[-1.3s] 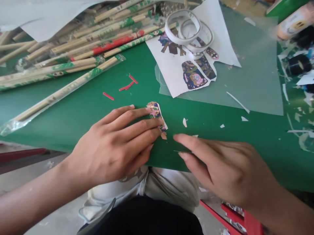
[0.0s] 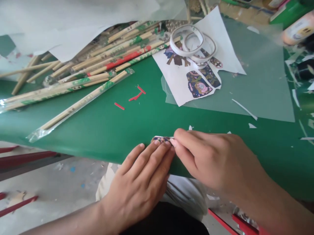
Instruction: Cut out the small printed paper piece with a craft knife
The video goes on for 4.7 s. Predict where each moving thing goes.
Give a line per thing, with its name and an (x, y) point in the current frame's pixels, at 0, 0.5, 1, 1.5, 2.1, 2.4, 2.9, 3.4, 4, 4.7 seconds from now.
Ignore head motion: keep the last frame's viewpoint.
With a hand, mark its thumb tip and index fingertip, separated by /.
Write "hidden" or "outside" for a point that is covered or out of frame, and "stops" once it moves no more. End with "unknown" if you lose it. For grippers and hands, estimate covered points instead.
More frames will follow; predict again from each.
small printed paper cutout: (164, 140) (160, 140) (160, 139) (161, 140) (163, 139) (163, 140) (166, 140) (169, 141) (172, 142) (173, 142)
craft knife: (173, 138) hidden hidden hidden hidden hidden (172, 138) (173, 138) (179, 138) (185, 140)
right hand: (176, 140)/(185, 153) (170, 139)/(180, 152) (171, 140)/(179, 151) (180, 142)/(179, 151) (187, 142)/(184, 151) (187, 144)/(185, 152) (191, 145)/(188, 154) (190, 144)/(191, 153) (202, 146)/(197, 154) (207, 148)/(204, 155)

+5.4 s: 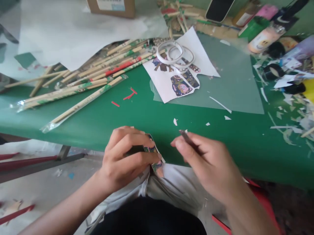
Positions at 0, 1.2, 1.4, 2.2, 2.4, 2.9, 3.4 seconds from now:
small printed paper cutout: (155, 155) hidden outside (224, 139) (228, 130) (215, 77) (221, 71)
craft knife: (189, 140) outside outside (258, 152) (261, 141) (237, 80) (236, 76)
translucent plastic sheet: (216, 78) (216, 78) (216, 78) (216, 75) (216, 75) (228, 40) (212, 50)
right hand: (174, 142)/(176, 153) outside outside (246, 150)/(228, 145) (249, 138)/(229, 133) (221, 84)/(217, 83) (224, 83)/(228, 75)

